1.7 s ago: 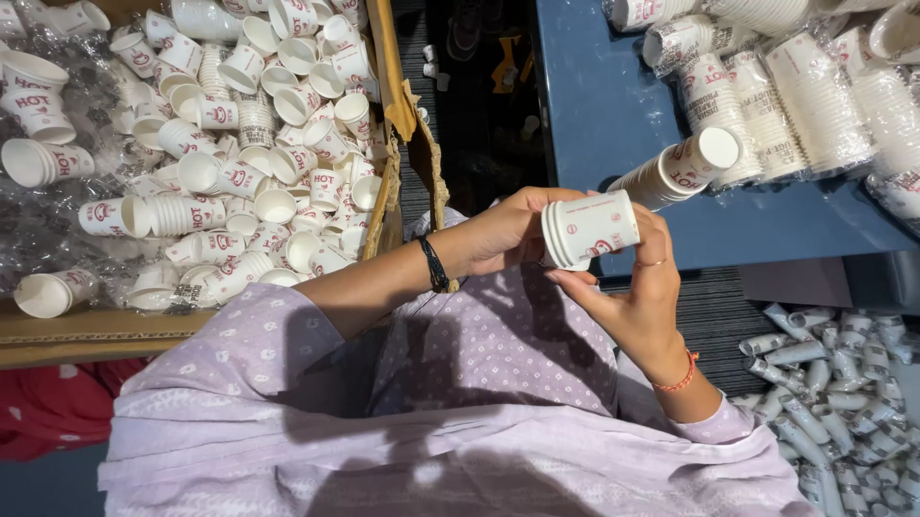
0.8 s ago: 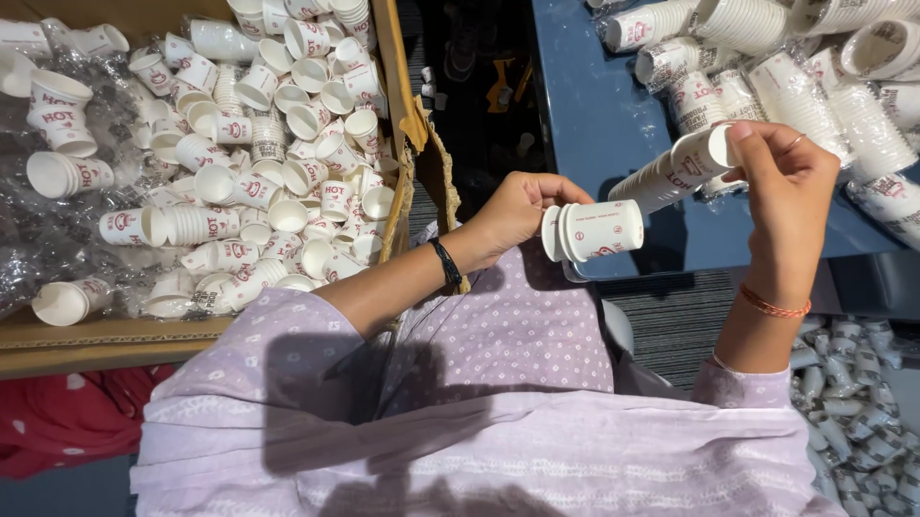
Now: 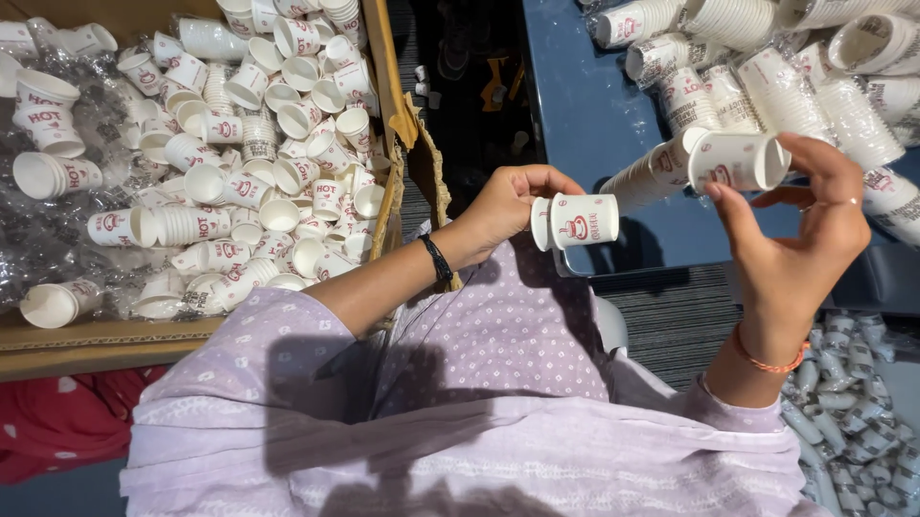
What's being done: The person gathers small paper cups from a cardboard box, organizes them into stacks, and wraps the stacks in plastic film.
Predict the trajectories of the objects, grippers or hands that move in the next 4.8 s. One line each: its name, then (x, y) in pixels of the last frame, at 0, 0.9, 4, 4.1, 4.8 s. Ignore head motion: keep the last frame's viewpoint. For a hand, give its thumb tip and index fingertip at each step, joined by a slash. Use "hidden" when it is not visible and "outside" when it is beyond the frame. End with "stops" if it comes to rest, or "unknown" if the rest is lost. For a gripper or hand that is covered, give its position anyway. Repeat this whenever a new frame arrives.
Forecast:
clear plastic sleeve: hidden hidden (565, 105) (614, 239) (664, 274)
short stack of nested paper cups: (575, 221) (560, 198) hidden hidden hidden
white paper cup with red print: (737, 162) (688, 159) hidden hidden hidden
white paper cup with red print: (586, 220) (761, 163) hidden hidden hidden
left hand: (568, 211)/(581, 197) (561, 199)/(590, 161) (516, 41)/(501, 17) (586, 74)/(591, 93) (658, 213)/(678, 200)
right hand: (713, 184)/(787, 139) (727, 180)/(796, 161) (814, 291)/(803, 269) (838, 291)/(837, 262) (763, 257)/(759, 254)

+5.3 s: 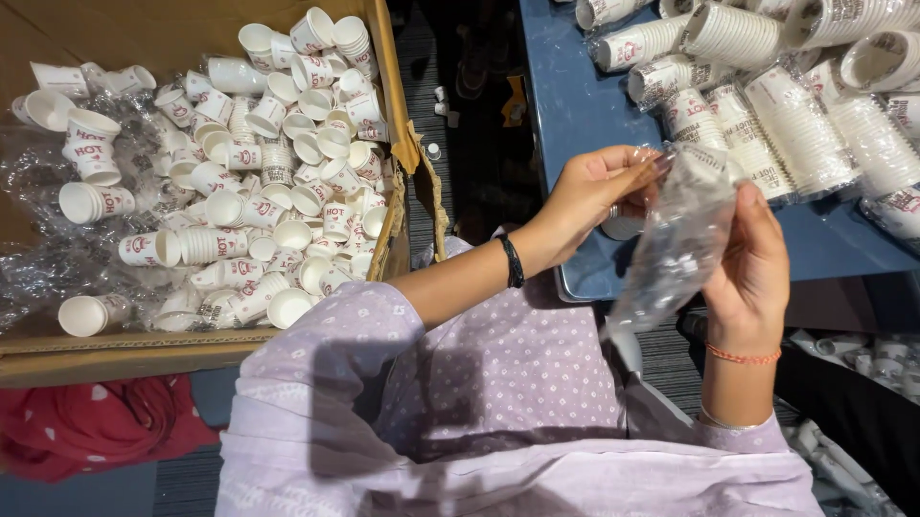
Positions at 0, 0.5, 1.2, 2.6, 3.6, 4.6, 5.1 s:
tall stack of paper cups: (676, 184) (676, 184) (676, 184) (632, 216) (619, 159) (635, 161) (647, 158)
clear plastic sleeve: (676, 244) (613, 220) (672, 189) (635, 210) (621, 149) (638, 155) (649, 153)
left hand: (647, 168)/(664, 162) (652, 162)/(664, 158) (633, 169)/(642, 181) (598, 248)/(639, 187) (614, 182)/(615, 125) (598, 194)/(586, 196) (614, 209)/(603, 197)
right hand: (759, 180)/(748, 193) (720, 190)/(707, 198) (706, 194)/(687, 194) (620, 237)/(634, 193) (623, 212)/(642, 190) (617, 216)/(610, 200) (650, 204)/(652, 203)

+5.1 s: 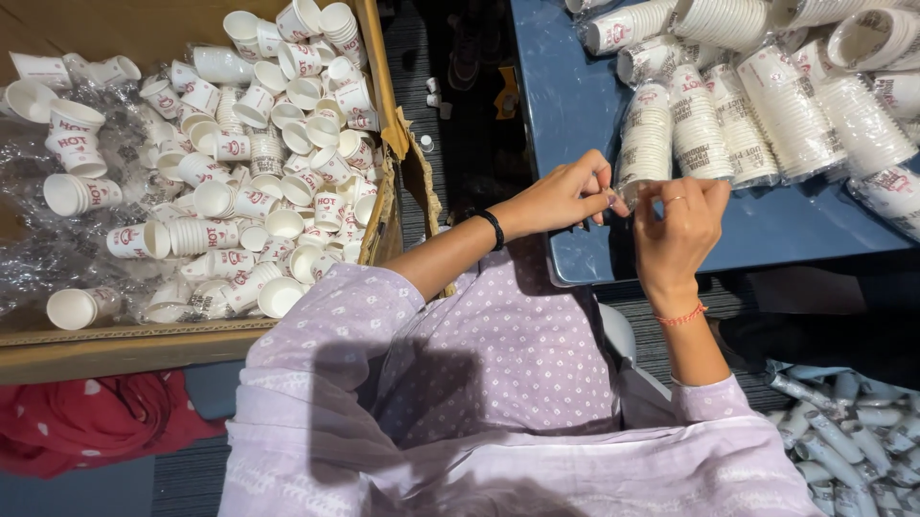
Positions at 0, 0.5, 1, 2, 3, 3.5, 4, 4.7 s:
tall stack of paper cups: (645, 141) (613, 155) (614, 151) (600, 134) hidden hidden hidden hidden
clear plastic sleeve: (645, 141) (613, 155) (615, 148) (602, 132) hidden hidden hidden hidden
left hand: (610, 198)/(600, 186) (616, 220)/(595, 198) (599, 205)/(601, 188) (592, 199)/(602, 190) (514, 155)/(498, 150) (466, 120)/(447, 117) (316, 180)/(285, 175) (363, 173)/(339, 120)
right hand: (646, 193)/(648, 192) (645, 205)/(655, 190) (615, 205)/(633, 183) (616, 194)/(634, 188) outside (620, 185)/(618, 176) (597, 200)/(598, 200) (596, 200)/(598, 200)

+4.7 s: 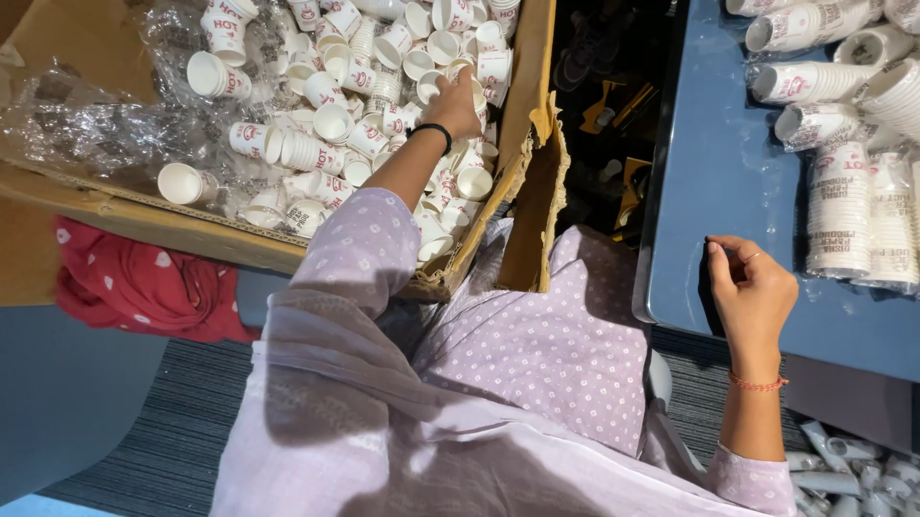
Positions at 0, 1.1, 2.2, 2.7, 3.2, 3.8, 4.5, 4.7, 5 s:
handful of paper cups: (463, 83) (463, 87) (558, 10) (758, 221) (749, 236) (737, 217) (731, 243) (728, 233) (729, 220)
white paper cup with red print: hidden hidden hidden hidden (766, 282) (785, 272) (792, 277) stops
white paper cup with red print: hidden hidden (588, 8) (808, 231) (797, 239) (782, 224) (789, 261) (812, 259) (845, 266)
white paper cup with red print: hidden hidden outside (763, 190) (747, 210) (739, 193) (742, 220) (739, 210) (733, 196)
left hand: (475, 135)/(471, 76) (476, 114)/(451, 78) (554, 18)/outside (731, 242)/(764, 180) (717, 259)/(755, 198) (711, 240)/(743, 180) (711, 262)/(746, 207) (710, 255)/(745, 199) (708, 244)/(736, 185)
right hand: (716, 243)/(717, 244) (716, 243)/(719, 237) (741, 243)/(742, 236) (729, 284)/(806, 238) (730, 289)/(801, 234) (763, 287)/(796, 256) (765, 278)/(821, 243) (794, 277)/(856, 245) (838, 276)/(890, 250)

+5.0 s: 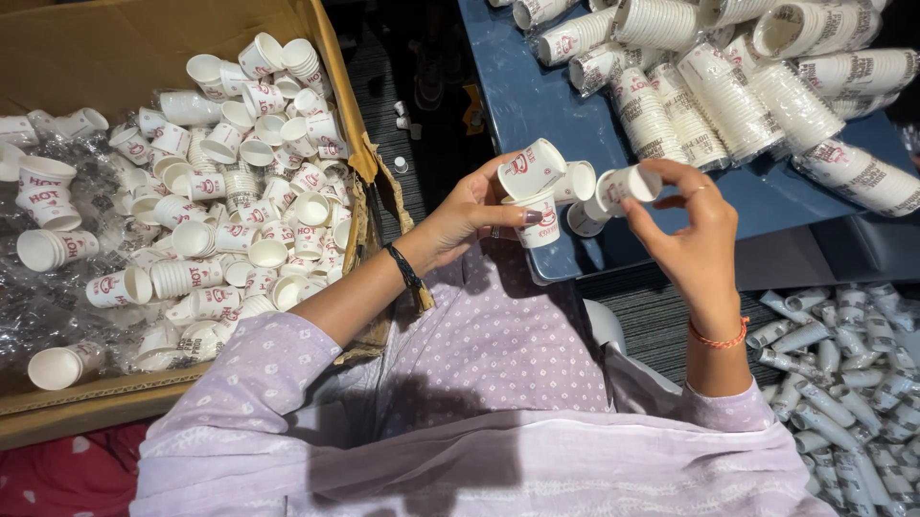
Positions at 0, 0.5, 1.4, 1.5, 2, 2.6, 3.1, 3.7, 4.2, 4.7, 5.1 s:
handful of paper cups: (539, 190) (545, 199) (542, 217) (548, 235) (537, 248) (547, 223) (557, 215) (541, 192) (550, 238) (628, 205) (612, 203)
white paper cup with red print: (630, 187) (604, 205) hidden hidden hidden hidden hidden hidden hidden hidden hidden
white paper cup with red print: (574, 182) (583, 192) (601, 204) (601, 204) hidden hidden hidden hidden hidden hidden hidden
white paper cup with red print: (530, 169) (539, 178) (546, 197) (556, 215) (622, 197) hidden hidden hidden hidden hidden hidden
left hand: (528, 218)/(534, 158) (533, 225)/(541, 164) (536, 239)/(549, 178) (539, 256)/(560, 196) (535, 244)/(544, 232) (525, 213)/(546, 214) (531, 216)/(549, 218) (518, 190)/(532, 194) (533, 218)/(534, 233) (531, 200)/(541, 224) (528, 192)/(539, 223)
right hand: (630, 197)/(649, 161) (600, 218)/(618, 173) (600, 220)/(616, 179) (580, 239)/(595, 188) (613, 211)/(627, 176) (562, 259)/(574, 199) (569, 244)/(575, 212) (618, 224)/(623, 177) (556, 277)/(563, 222) (631, 222)/(638, 193) (623, 218)/(635, 181)

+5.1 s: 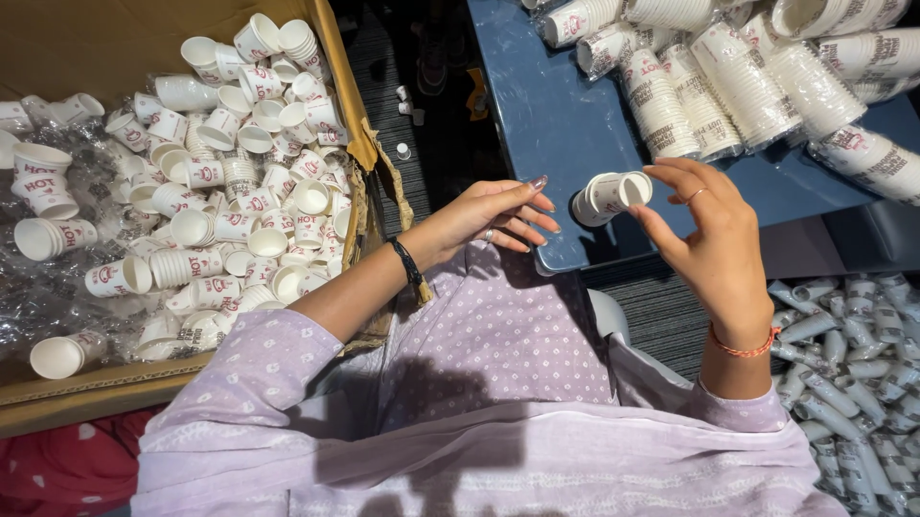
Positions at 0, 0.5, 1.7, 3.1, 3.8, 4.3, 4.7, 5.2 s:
handful of paper cups: hidden hidden hidden hidden (299, 194) (431, 145) (510, 246) (510, 232)
white paper cup with red print: hidden hidden hidden hidden hidden (452, 120) (531, 230) (608, 192)
left hand: (536, 179)/(547, 211) (533, 176)/(547, 208) (308, 197)/(315, 190) (324, 240)/(324, 212) (291, 195)/(286, 179) (417, 147)/(423, 129) (498, 240)/(515, 233) (494, 234)/(508, 230)
right hand: (635, 207)/(649, 168) (649, 191)/(667, 156) (643, 196)/(655, 177) (651, 196)/(665, 176) (663, 195)/(678, 175) (590, 211)/(603, 191) (547, 249)/(552, 221) (605, 223)/(629, 202)

